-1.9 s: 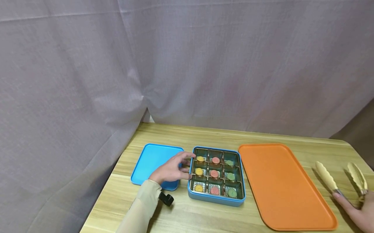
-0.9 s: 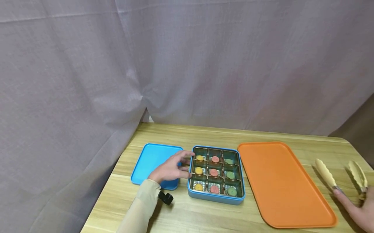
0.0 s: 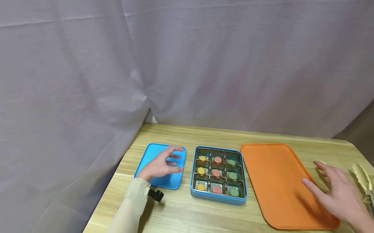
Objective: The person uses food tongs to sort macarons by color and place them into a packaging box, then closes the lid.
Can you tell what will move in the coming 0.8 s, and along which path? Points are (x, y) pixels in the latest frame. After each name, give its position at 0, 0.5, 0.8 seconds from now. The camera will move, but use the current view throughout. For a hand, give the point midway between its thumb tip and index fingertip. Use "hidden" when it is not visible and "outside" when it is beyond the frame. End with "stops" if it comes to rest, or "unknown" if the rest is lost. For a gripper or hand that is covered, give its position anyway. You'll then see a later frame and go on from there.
left hand: (190, 159) (180, 159) (175, 160)
right hand: (313, 170) (261, 161) (241, 158)

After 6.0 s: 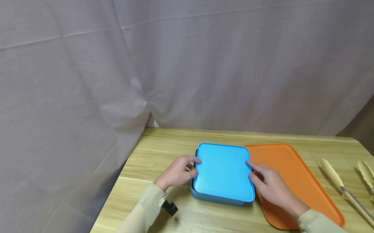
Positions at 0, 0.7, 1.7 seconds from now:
blue square box lid: hidden (222, 168) (224, 153)

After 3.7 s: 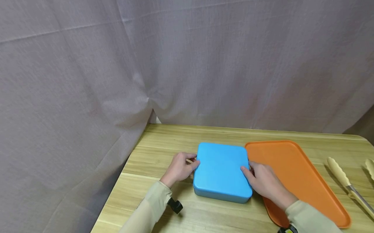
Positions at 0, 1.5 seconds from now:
left hand: (206, 158) (213, 155)

